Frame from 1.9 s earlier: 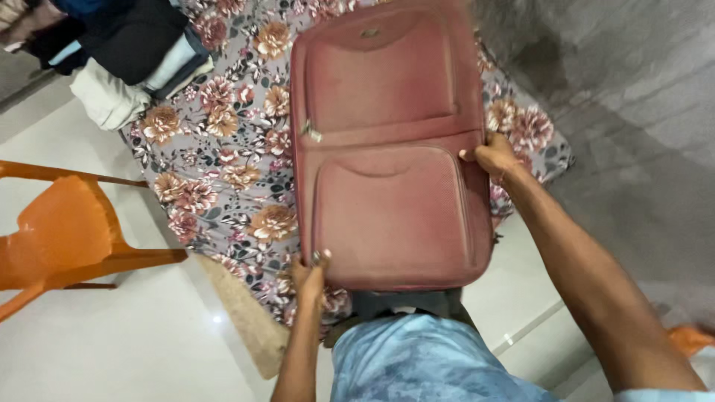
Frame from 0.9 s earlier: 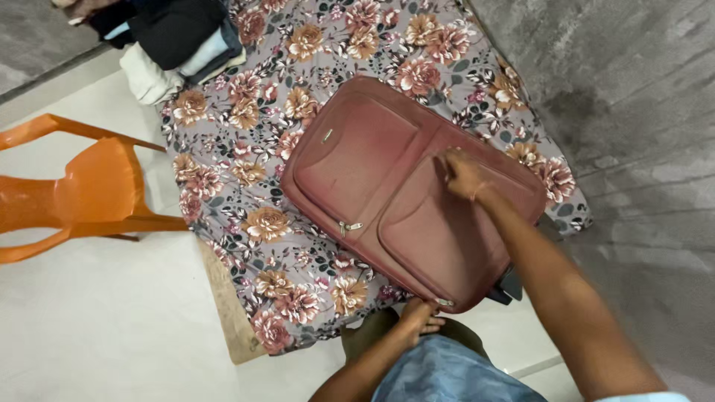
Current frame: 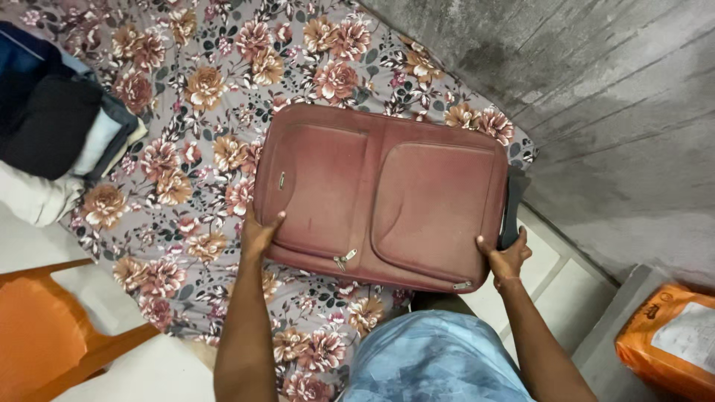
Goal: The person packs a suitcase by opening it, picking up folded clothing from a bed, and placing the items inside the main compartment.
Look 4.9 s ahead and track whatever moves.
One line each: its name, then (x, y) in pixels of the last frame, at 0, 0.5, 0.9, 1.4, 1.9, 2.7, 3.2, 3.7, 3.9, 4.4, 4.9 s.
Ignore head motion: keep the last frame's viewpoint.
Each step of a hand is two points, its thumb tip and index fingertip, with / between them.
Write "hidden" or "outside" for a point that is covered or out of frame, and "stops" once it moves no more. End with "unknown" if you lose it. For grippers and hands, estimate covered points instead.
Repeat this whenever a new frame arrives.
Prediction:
maroon suitcase with grey lining: (382, 197) (387, 194) (424, 187) (429, 186) (430, 182) (430, 174) (433, 174) (450, 170) (464, 168) (467, 163) (455, 154)
left hand: (285, 215)/(249, 197) (290, 219)/(261, 218) (340, 260)/(324, 264) (386, 273)/(368, 276) (394, 279)/(355, 289) (418, 270)/(382, 287) (418, 279)/(388, 294) (390, 305)/(381, 305) (378, 312)/(370, 294) (353, 288)/(345, 264) (349, 250)/(304, 247)
right hand: (476, 240)/(524, 230) (494, 215)/(532, 202) (530, 154)/(559, 123) (519, 129)/(539, 91) (534, 164)/(563, 149) (527, 144)/(551, 119) (543, 146)/(557, 126) (617, 97)/(609, 87) (627, 65)/(630, 38) (582, 32)/outside (559, 6)/outside

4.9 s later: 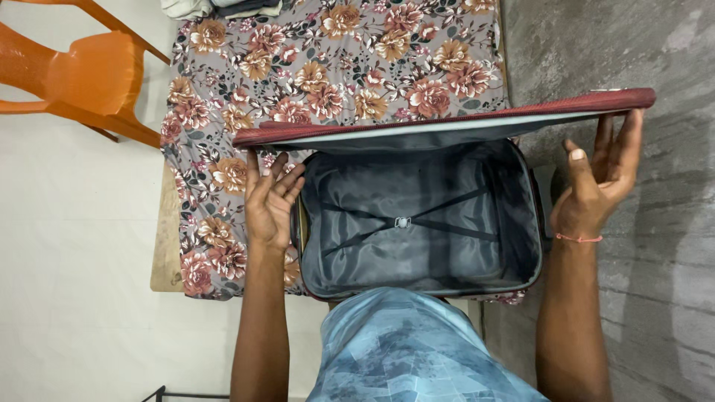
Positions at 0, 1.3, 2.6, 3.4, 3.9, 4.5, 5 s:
maroon suitcase with grey lining: (420, 201) (417, 185) stops
left hand: (267, 173)/(250, 148) (287, 146)/(269, 127) (307, 154)/(290, 129) (348, 256)/(340, 238) (349, 287)/(345, 266) (314, 337)/(308, 314) (222, 392)/(208, 369)
right hand: (573, 153)/(632, 118) (529, 118)/(573, 80) (509, 161)/(556, 116) (432, 246)/(442, 211) (411, 273)/(410, 241) (338, 334)/(326, 302) (258, 354)/(223, 337)

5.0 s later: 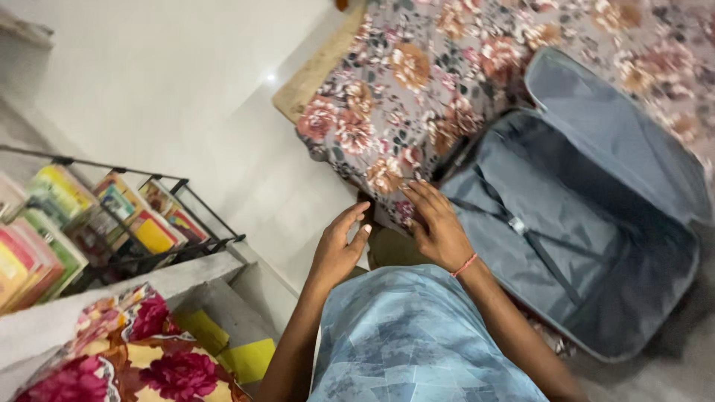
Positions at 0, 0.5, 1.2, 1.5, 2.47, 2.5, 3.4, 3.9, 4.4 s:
left hand: (368, 229)/(367, 203) (301, 172)/(292, 147) (223, 104)/(216, 83) (167, 62)/(163, 39) outside outside outside outside outside
right hand: (414, 225)/(405, 189) (339, 156)/(319, 121) (262, 86)/(237, 52) (212, 55)/(191, 18) outside outside outside outside outside

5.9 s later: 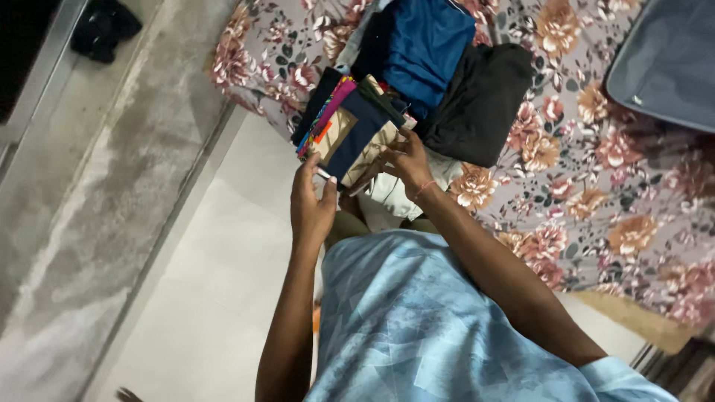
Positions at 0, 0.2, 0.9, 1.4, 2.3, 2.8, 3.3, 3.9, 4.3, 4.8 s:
folded navy and beige cloth: (360, 134) (358, 136) (355, 148) (406, 165) (485, 209) (510, 207) (494, 216) (491, 256) (536, 329) (578, 399)
left hand: (333, 181)/(316, 153) (329, 167)/(311, 134) (337, 146)/(330, 129) (392, 173)/(393, 137) (491, 222)/(485, 195) (517, 217)/(515, 191) (493, 207)/(505, 190) (498, 252)/(511, 242) (553, 335)/(566, 324) outside/(613, 397)
right hand: (382, 152)/(400, 129) (379, 147)/(400, 132) (374, 152)/(370, 137) (436, 172)/(433, 147) (526, 219)/(521, 185) (546, 224)/(545, 191) (513, 235)/(529, 212) (509, 279)/(528, 266) (552, 351)/(571, 343) outside

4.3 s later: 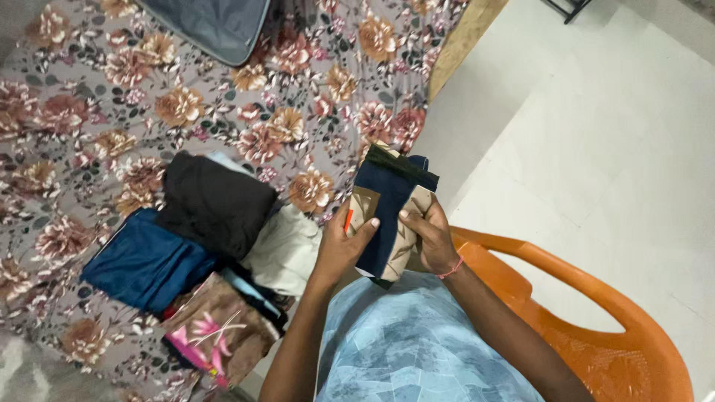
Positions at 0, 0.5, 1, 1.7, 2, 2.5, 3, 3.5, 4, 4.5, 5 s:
folded navy and beige cloth: (391, 212) (493, 158) (554, 52) outside outside outside outside outside outside outside outside
left hand: (376, 221)/(372, 200) (467, 168)/(462, 149) (512, 67)/(515, 51) outside outside outside outside outside outside outside outside
right hand: (403, 212)/(403, 184) (492, 163)/(503, 131) (549, 71)/(568, 46) outside outside outside outside outside outside outside outside

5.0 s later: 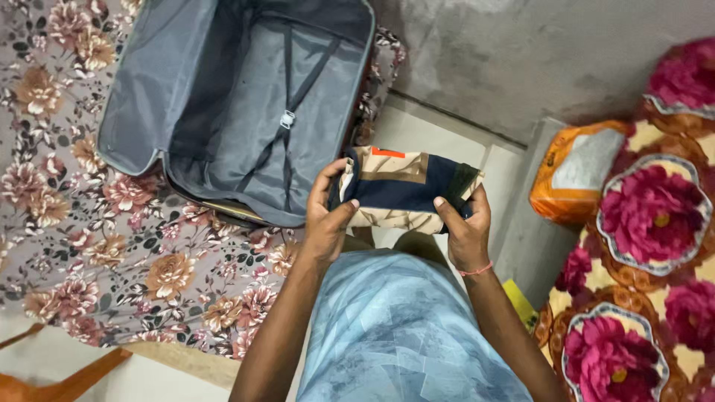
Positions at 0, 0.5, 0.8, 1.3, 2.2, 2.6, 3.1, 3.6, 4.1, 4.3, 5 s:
folded navy and beige cloth: (407, 190) (346, 120) (323, 82) (313, 58) (302, 43) (295, 28) (282, 25) stops
left hand: (357, 205)/(346, 164) (306, 140)/(286, 108) (292, 103)/(265, 77) (278, 70)/(265, 44) (269, 31)/(256, 8) (288, 32)/(267, 1) (281, 28)/(265, 7) (291, 49)/(263, 38) (327, 119)/(292, 121) (363, 160)/(327, 173) (401, 341)/(380, 381)
right hand: (438, 198)/(450, 174) (374, 103)/(383, 77) (342, 53)/(339, 26) (334, 37)/(327, 21) (324, 51)/(326, 45) (314, 36)/(315, 18) (306, 35)/(290, 22) (298, 35)/(274, 26) (332, 102)/(299, 106) (364, 144)/(331, 157) (396, 330)/(377, 361)

